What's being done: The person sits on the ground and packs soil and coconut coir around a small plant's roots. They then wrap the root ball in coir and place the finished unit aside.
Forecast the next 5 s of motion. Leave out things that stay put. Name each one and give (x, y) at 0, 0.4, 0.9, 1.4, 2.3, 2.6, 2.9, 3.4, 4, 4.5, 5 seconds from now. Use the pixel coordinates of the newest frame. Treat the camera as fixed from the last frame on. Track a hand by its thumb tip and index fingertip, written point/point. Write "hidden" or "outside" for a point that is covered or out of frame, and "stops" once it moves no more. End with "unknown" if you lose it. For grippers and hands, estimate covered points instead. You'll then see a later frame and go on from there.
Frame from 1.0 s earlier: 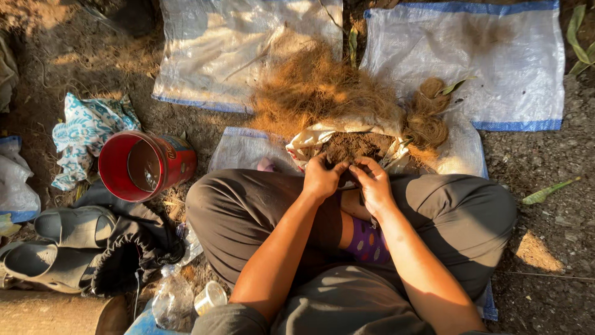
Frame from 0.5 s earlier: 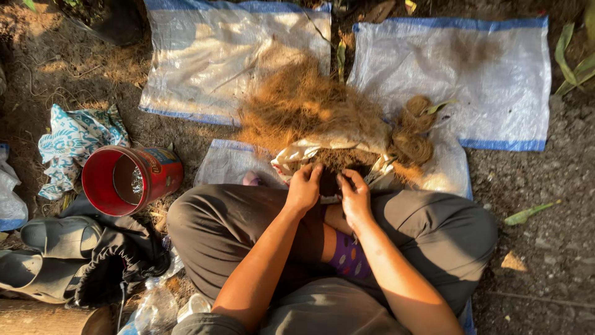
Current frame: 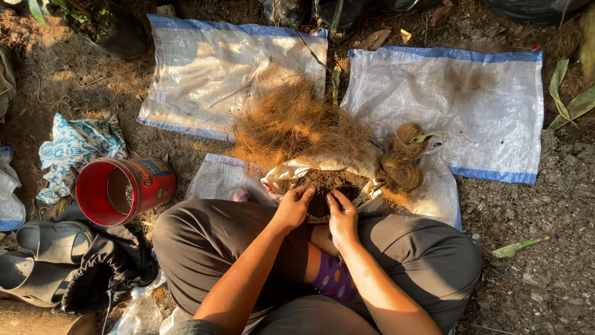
left hand: (312, 189)/(313, 198) (310, 190)/(317, 190) (313, 189)/(313, 187) (312, 186)/(310, 188) (319, 199)/(317, 182) (316, 191)/(313, 187) (317, 189)/(317, 187) (316, 189)/(311, 178) (318, 187)/(319, 183) (319, 190)/(320, 187) (319, 195)/(316, 182)

